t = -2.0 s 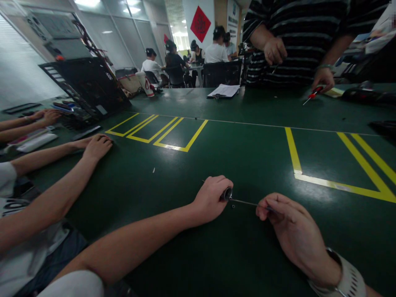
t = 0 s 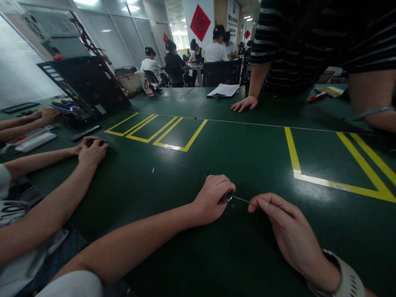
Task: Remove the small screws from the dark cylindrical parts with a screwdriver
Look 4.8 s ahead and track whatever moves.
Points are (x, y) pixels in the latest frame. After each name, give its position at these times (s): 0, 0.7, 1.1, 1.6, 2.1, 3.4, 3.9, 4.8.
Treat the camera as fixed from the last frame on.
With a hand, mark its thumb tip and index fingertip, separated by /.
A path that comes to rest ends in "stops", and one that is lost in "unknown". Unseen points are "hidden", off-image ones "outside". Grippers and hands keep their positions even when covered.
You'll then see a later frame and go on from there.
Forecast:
dark cylindrical metal part: (227, 196) (226, 195) (224, 191) (226, 195) (228, 198) (219, 184) (225, 185) (229, 182)
purple-handled screwdriver: (260, 205) (259, 204) (265, 208) (266, 211) (271, 209) (250, 189) (279, 195) (282, 205)
left hand: (226, 197)/(233, 196) (227, 196)/(232, 195) (224, 193)/(231, 191) (228, 197)/(234, 193) (228, 200)/(234, 196) (227, 187)/(228, 175) (228, 196)/(236, 176) (232, 193)/(236, 175)
right hand: (258, 199)/(253, 206) (262, 195)/(257, 201) (263, 199)/(261, 206) (256, 202)/(255, 215) (261, 199)/(259, 208) (245, 191)/(239, 186) (273, 190)/(271, 201) (273, 201)/(267, 203)

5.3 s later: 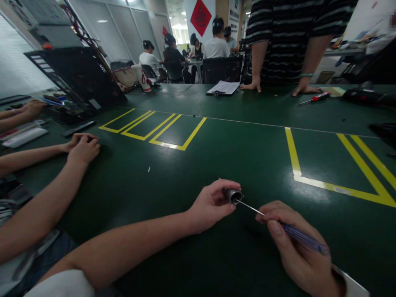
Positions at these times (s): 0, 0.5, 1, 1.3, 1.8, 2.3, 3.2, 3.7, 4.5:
purple-handled screwdriver: (282, 225) (279, 226) (275, 230) (287, 228) (287, 215) (284, 213) (262, 241) (257, 245) (283, 207)
left hand: (236, 209)/(242, 188) (237, 208)/(242, 190) (235, 204)/(240, 190) (234, 205)/(240, 191) (231, 200)/(237, 186) (233, 201)/(237, 187) (233, 203)/(238, 189) (230, 201)/(237, 192) (229, 198)/(236, 192)
right hand: (272, 224)/(262, 221) (266, 223)/(257, 221) (262, 228)/(253, 223) (273, 222)/(265, 221) (276, 208)/(273, 220) (268, 208)/(268, 222) (252, 236)/(243, 231) (248, 237)/(238, 235) (273, 203)/(267, 205)

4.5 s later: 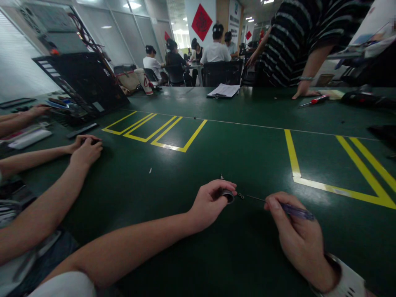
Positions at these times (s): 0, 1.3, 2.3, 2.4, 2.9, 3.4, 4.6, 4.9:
purple-handled screwdriver: (282, 207) (268, 238) (261, 242) (260, 242) (260, 243) (278, 196) (263, 234) (260, 235)
left hand: (229, 198)/(236, 192) (234, 200)/(235, 186) (233, 199)/(237, 190) (233, 199)/(237, 190) (232, 198)/(238, 190) (232, 199)/(233, 178) (230, 198)/(234, 184) (229, 196)/(237, 187)
right hand: (272, 203)/(266, 205) (257, 231)/(248, 228) (251, 236)/(243, 231) (251, 235)/(243, 232) (251, 236)/(242, 233) (269, 189)/(264, 194) (253, 232)/(245, 227) (252, 231)/(242, 225)

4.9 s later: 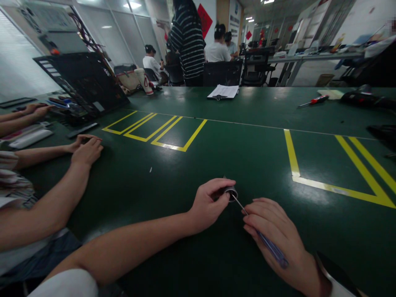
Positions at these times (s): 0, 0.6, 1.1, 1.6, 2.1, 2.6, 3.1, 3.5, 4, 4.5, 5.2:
dark cylindrical metal part: (230, 194) (227, 193) (223, 182) (216, 172) (220, 177) (233, 194) (233, 200) stops
purple-handled screwdriver: (259, 232) (258, 234) (259, 222) (254, 210) (264, 212) (280, 230) (271, 230) (263, 211) (270, 219) (268, 215) (265, 212)
left hand: (229, 194)/(237, 185) (227, 192)/(237, 187) (226, 187)/(231, 174) (221, 176)/(221, 165) (224, 184)/(226, 173) (245, 198)/(239, 193) (242, 197)/(236, 201) stops
right hand: (251, 228)/(241, 222) (249, 228)/(241, 223) (253, 219)/(242, 212) (248, 210)/(236, 202) (252, 211)/(245, 203) (269, 223)/(262, 221) (259, 223)/(256, 230) (265, 207)/(264, 215) (262, 213)/(258, 222) (264, 209)/(260, 216) (265, 204)/(262, 210)

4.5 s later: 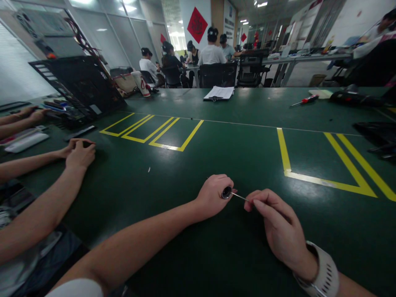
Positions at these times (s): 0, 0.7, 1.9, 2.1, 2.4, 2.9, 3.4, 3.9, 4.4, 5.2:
purple-handled screwdriver: (258, 205) (255, 203) (255, 201) (255, 204) (254, 200) (260, 202) (268, 204) (263, 209) (259, 208) (253, 198)
right hand: (254, 201)/(250, 206) (255, 196)/(253, 201) (256, 195)/(255, 202) (252, 199)/(248, 203) (255, 194)/(253, 199) (260, 197)/(260, 203) (258, 199)/(259, 205) (254, 201)/(250, 207) (249, 201)/(246, 210) (253, 191)/(249, 198)

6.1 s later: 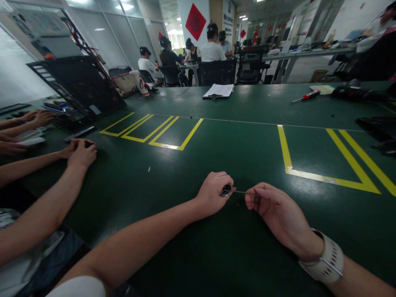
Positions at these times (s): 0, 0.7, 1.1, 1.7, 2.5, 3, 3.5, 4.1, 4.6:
purple-handled screwdriver: (255, 196) (268, 200) (269, 202) (274, 203) (257, 200) (258, 208) (254, 195) (255, 197) (262, 198)
right hand: (256, 188)/(254, 194) (263, 193)/(265, 200) (259, 196)/(259, 201) (264, 195)/(265, 202) (254, 193)/(249, 199) (249, 203)/(243, 207) (255, 189)/(251, 194) (254, 190)/(251, 196) (257, 192)/(257, 198)

